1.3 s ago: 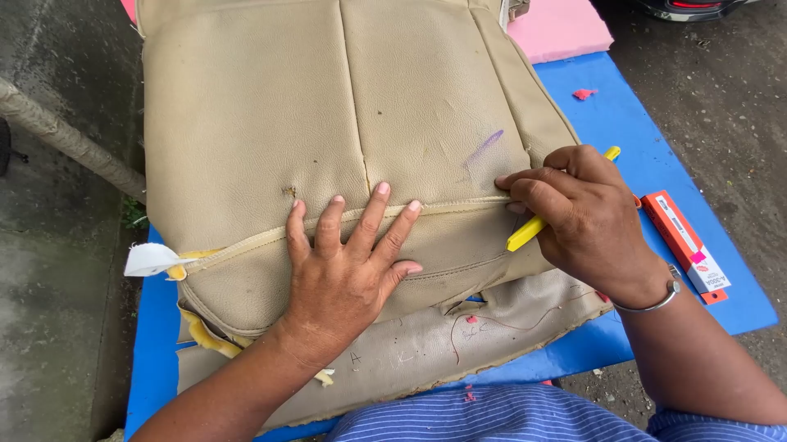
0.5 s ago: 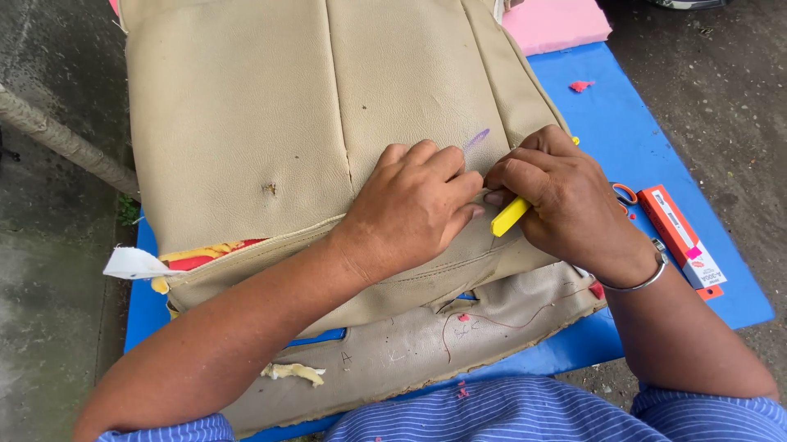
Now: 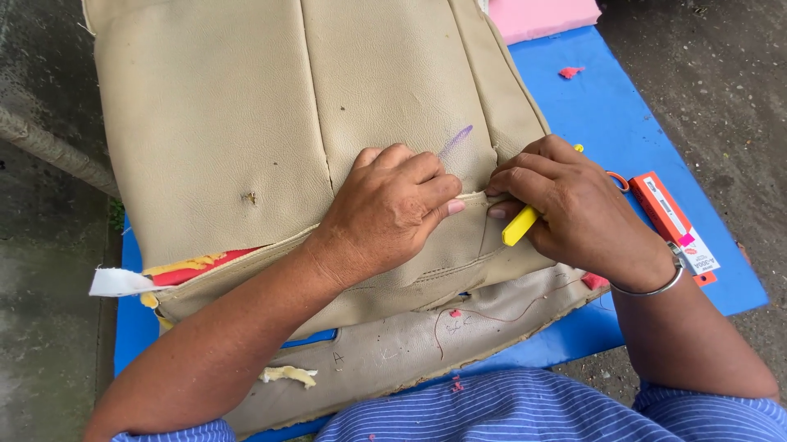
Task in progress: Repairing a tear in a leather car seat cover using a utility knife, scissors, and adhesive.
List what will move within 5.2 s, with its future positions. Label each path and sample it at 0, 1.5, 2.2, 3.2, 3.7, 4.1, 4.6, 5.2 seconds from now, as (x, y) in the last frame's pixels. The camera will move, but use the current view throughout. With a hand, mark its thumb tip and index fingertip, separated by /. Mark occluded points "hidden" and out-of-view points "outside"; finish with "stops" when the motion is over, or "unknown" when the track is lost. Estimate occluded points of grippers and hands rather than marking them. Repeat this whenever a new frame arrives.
yellow utility knife: (530, 215) (574, 205) (528, 222) (430, 261) (465, 260) (523, 249) (499, 235) (495, 263)
beige leather seat cover: (320, 153) (315, 158) (318, 161) (323, 176) (322, 173) (321, 168) (323, 171) (325, 163)
left hand: (461, 204)/(444, 199) (448, 191)/(437, 196) (439, 193)/(429, 196) (372, 207)/(361, 207) (372, 205)/(363, 206) (371, 205)/(362, 208) (374, 210)/(364, 212) (373, 203)/(359, 217)
right hand: (492, 203)/(493, 192) (550, 161)/(535, 183) (497, 186)/(488, 201) (397, 239)/(411, 252) (435, 227)/(443, 244) (484, 205)/(498, 223) (469, 203)/(479, 220) (464, 236)/(473, 253)

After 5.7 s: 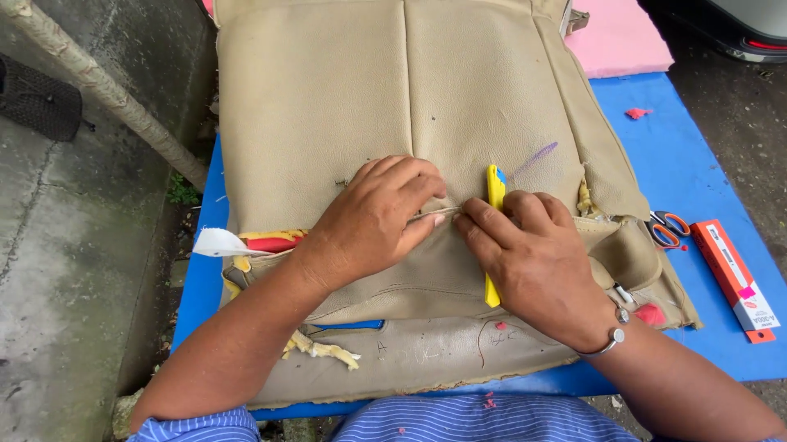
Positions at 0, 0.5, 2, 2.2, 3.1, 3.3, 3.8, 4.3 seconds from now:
yellow utility knife: (494, 221) (530, 215) (483, 222) (481, 213) (463, 229) (460, 235) (458, 235) (462, 241)
beige leather seat cover: (412, 153) (429, 155) (431, 147) (429, 150) (426, 156) stops
left hand: (439, 218)/(440, 199) (436, 240)/(426, 213) (417, 190)/(405, 201) (418, 196)/(406, 205) (409, 206)/(402, 203) (364, 226)/(357, 208) (356, 233)/(341, 224) (346, 209)/(339, 207)
right hand: (483, 237)/(460, 215) (501, 217)/(496, 192) (448, 213)/(457, 205) (453, 202)/(463, 203) (437, 219)/(419, 206) (439, 216)/(424, 205) (444, 212)/(421, 203) (446, 222)/(420, 211)

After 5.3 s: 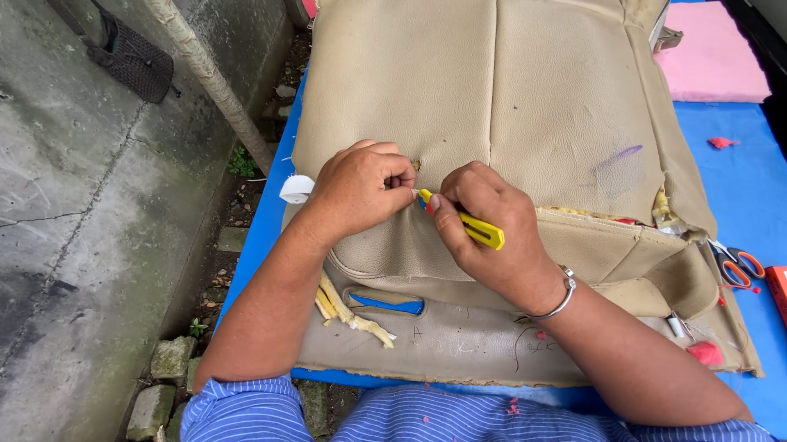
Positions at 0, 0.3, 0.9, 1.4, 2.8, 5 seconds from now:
yellow utility knife: (462, 220) (507, 227) (465, 229) (462, 232) (430, 221) (693, 332)
orange and black scissors: (730, 262) (730, 262) (730, 262) (730, 262) (730, 262) (704, 194)
beige leather seat cover: (489, 147) (490, 150) (494, 152) (489, 152) (493, 154) (511, 162)
left hand: (412, 190)/(402, 194) (406, 192)/(400, 196) (383, 209)/(379, 191) (358, 208)/(348, 207) (358, 192)/(349, 194) (274, 205)/(278, 202)
right hand: (437, 193)/(453, 212) (481, 196)/(493, 217) (445, 216)/(430, 210) (452, 219)/(428, 213) (397, 195)/(409, 210) (685, 247)/(685, 186)

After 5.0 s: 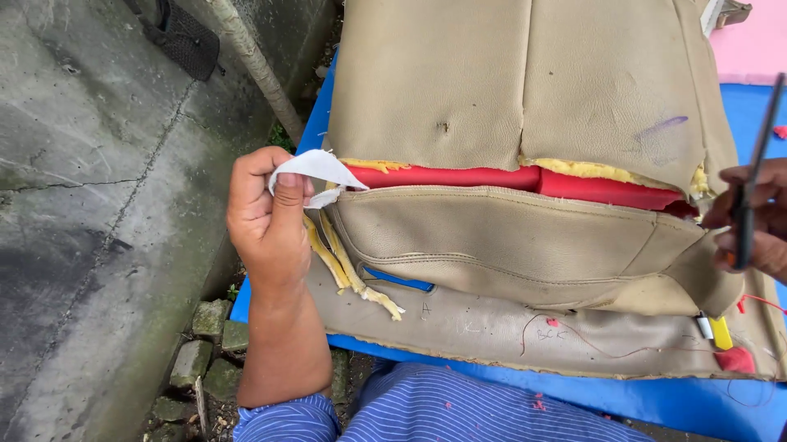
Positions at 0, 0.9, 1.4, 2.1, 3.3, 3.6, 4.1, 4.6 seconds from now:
yellow utility knife: (721, 331) hidden hidden hidden (743, 326) outside (615, 174) (679, 128)
orange and black scissors: (750, 184) (395, 207) (380, 204) (452, 224) (688, 213) (740, 211) stops
white fabric strip: (314, 166) (335, 209) (262, 206) (288, 301) (357, 261) (381, 251) (341, 231) (341, 231)
left hand: (289, 170)/(294, 168) (283, 142)/(315, 125) (226, 141)/(220, 135) (255, 316)/(306, 299) (366, 235)/(352, 185) (361, 272)/(355, 224) (572, 187)/(593, 108) (582, 202)/(559, 183)
right hand: (721, 240)/(728, 174) (402, 219)/(387, 186) (409, 225)/(407, 199) (487, 249)/(473, 200) (709, 321)/(727, 341) outside (616, 207)/(573, 202) (600, 183)/(579, 156)

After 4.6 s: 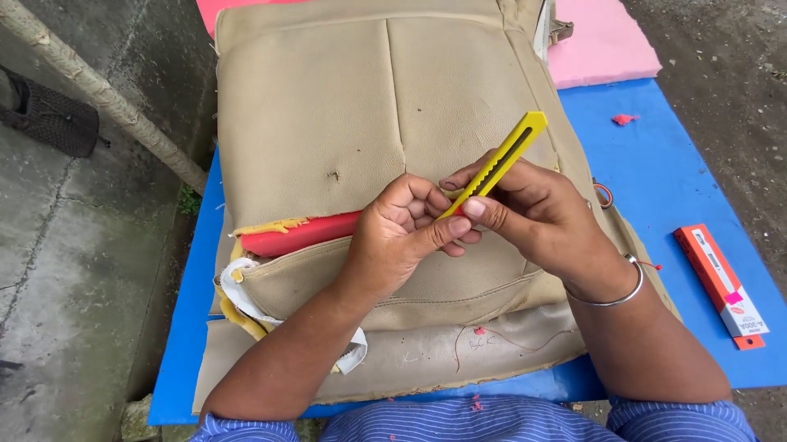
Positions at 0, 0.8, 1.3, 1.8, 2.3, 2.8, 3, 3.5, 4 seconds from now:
yellow utility knife: (494, 166) (487, 157) (496, 158) (385, 237) (310, 239) (286, 253) (264, 258) (282, 257) (303, 247)
white fabric strip: (243, 301) (243, 301) (243, 301) (291, 328) (308, 333) (279, 398) (282, 402) (289, 381) (256, 397)
left hand: (463, 226)/(441, 212) (454, 214)/(470, 223) (466, 228)/(464, 222) (233, 270)/(210, 244) (262, 293)/(264, 285) (255, 299)/(266, 290) (256, 301)/(269, 293) (276, 284)/(251, 275) (238, 298)/(227, 288)
right hand: (469, 209)/(448, 186) (472, 194)/(437, 183) (476, 190)/(456, 191) (403, 259)/(371, 209) (334, 255)/(335, 244) (310, 268)/(315, 258) (288, 274)/(293, 262) (291, 273)/(294, 281) (330, 264)/(327, 247)

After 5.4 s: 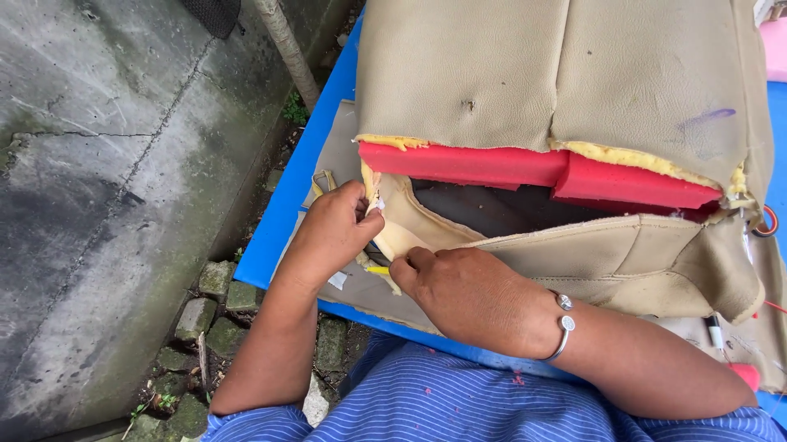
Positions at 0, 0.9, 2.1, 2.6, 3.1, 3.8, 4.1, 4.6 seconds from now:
yellow utility knife: (380, 270) (406, 202) (422, 194) (396, 192) (382, 185) (393, 191) (383, 188) (390, 182)
white fabric strip: (341, 277) (340, 269) (286, 277) (313, 252) (322, 261) (309, 267) (314, 268) (310, 279)
left hand: (378, 209)/(370, 211) (371, 224)/(379, 206) (327, 166)/(338, 159) (359, 151)/(369, 147) (349, 178)/(348, 173) (315, 170)/(314, 170) (328, 178)/(323, 176) (322, 200)/(322, 202)
right hand: (424, 285)/(409, 276) (437, 210)/(411, 195) (436, 204)/(416, 187) (415, 206)/(396, 188) (410, 203)/(393, 184) (418, 204)/(401, 185) (409, 202)/(400, 184) (412, 187)/(404, 177)

